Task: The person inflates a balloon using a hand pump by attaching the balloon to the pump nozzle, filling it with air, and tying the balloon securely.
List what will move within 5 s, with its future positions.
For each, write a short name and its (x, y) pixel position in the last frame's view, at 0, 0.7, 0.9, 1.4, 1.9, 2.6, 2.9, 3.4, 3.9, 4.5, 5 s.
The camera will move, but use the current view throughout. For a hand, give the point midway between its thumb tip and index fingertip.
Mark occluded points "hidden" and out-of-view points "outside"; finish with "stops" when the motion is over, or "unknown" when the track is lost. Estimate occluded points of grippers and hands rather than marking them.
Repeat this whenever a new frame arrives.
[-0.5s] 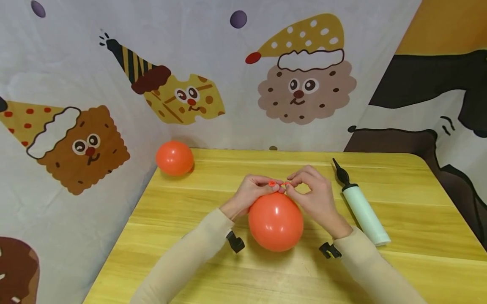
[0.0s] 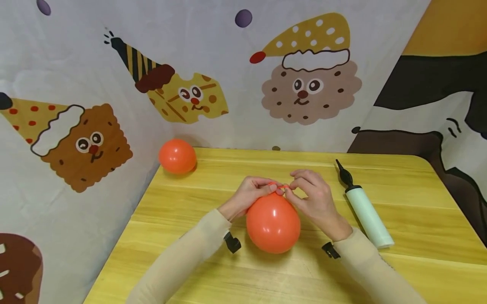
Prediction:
orange-red inflated balloon: (273, 223) (269, 227) (267, 227) (261, 229) (260, 234) (267, 224) (267, 224) (268, 218) (269, 215) (272, 210) (272, 207)
left hand: (281, 187) (280, 190) (278, 191) (278, 193) (280, 196) (280, 187) (280, 189) (284, 194) (286, 196) (283, 186) (283, 186)
right hand: (291, 190) (288, 193) (287, 194) (283, 197) (282, 197) (281, 193) (283, 195) (283, 196) (285, 194) (285, 188) (287, 184)

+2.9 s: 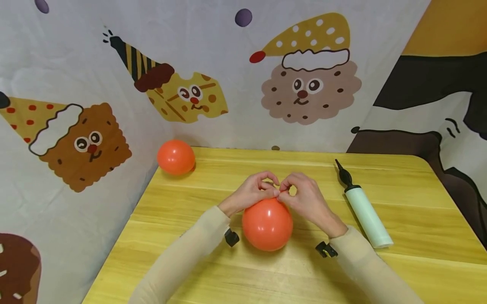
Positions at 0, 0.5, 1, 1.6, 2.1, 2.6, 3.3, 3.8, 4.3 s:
orange-red inflated balloon: (267, 224) (268, 218) (269, 214) (271, 210) (271, 207) (270, 200) (273, 203) (273, 202) (275, 198)
left hand: (280, 189) (284, 193) (286, 196) (283, 186) (283, 185) (283, 183) (281, 181) (274, 179) (263, 172)
right hand: (282, 195) (283, 196) (284, 194) (285, 188) (287, 183) (289, 180) (283, 184) (283, 183) (285, 193)

